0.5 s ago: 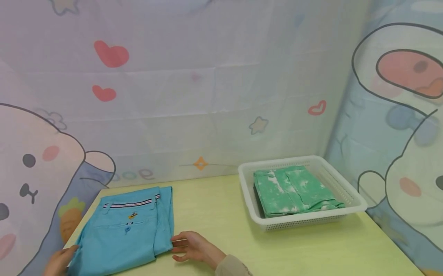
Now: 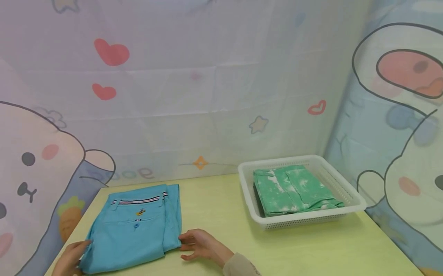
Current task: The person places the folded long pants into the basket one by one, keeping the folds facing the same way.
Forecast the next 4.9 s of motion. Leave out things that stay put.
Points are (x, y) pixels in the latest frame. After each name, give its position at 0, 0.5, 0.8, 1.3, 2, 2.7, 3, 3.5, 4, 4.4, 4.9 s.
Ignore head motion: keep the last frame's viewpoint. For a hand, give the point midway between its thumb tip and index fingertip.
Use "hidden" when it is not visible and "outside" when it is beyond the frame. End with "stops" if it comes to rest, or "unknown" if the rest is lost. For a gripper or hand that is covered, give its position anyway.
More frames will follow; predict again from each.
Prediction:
folded light blue pants: (133, 228) (142, 226) (148, 225) (161, 223) (175, 222) (188, 220) (192, 220) (198, 220) (201, 219) stops
right hand: (180, 231) (188, 230) (194, 230) (205, 231) (219, 229) (231, 226) (236, 226) (242, 225) (245, 225) stops

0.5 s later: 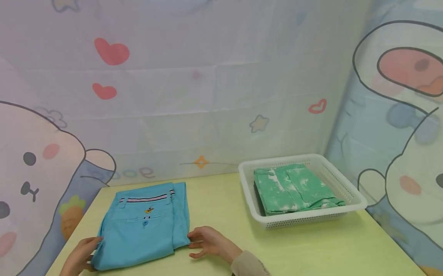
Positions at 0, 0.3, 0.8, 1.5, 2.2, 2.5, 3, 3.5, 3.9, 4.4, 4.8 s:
folded light blue pants: (143, 225) (149, 224) (162, 222) (176, 221) (189, 219) (193, 219) (199, 219) (202, 218) stops
left hand: (109, 233) (116, 231) (129, 227) (142, 225) (155, 224) (159, 224) (165, 225) (169, 224) (169, 224) (164, 225) (161, 223)
right hand: (189, 229) (194, 229) (205, 230) (219, 228) (232, 225) (237, 225) (242, 224) (246, 224) stops

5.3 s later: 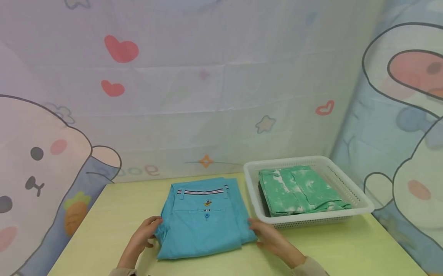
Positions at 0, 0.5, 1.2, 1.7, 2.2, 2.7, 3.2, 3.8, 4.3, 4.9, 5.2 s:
left hand: (166, 214) (169, 216) (174, 219) (177, 223) (179, 226) (177, 226) (170, 218) (161, 201) (152, 201) (152, 198) (155, 197)
right hand: (246, 219) (243, 231) unknown

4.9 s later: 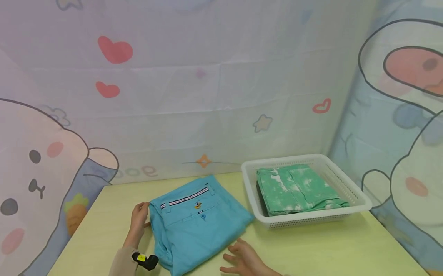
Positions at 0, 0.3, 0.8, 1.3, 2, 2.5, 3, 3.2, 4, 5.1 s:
left hand: (149, 199) (152, 198) (157, 201) (160, 208) (161, 216) (166, 224) (171, 233) (172, 233) (168, 220) (156, 208)
right hand: (232, 237) (229, 238) (230, 236) (230, 235) (237, 226) (243, 219) (245, 215) (244, 215) (246, 219) (247, 224)

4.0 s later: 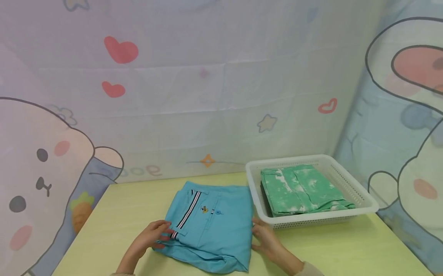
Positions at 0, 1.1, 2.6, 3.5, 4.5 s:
left hand: (172, 219) (160, 207) (170, 212) (169, 217) (169, 218)
right hand: (250, 219) (251, 225) (249, 230) (251, 224) (250, 222)

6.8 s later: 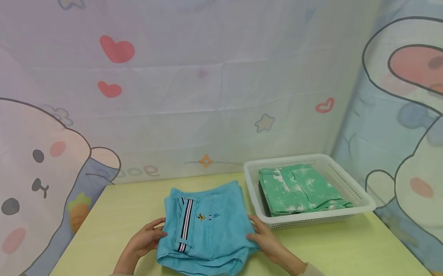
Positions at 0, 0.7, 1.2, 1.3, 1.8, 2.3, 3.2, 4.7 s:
folded light blue pants: (207, 228) (206, 230) (205, 231) (205, 230) (206, 227) (206, 225) (215, 219) (235, 212)
left hand: (170, 220) (170, 219) (171, 218) (171, 218) (170, 216) (169, 215) (175, 211) (195, 203)

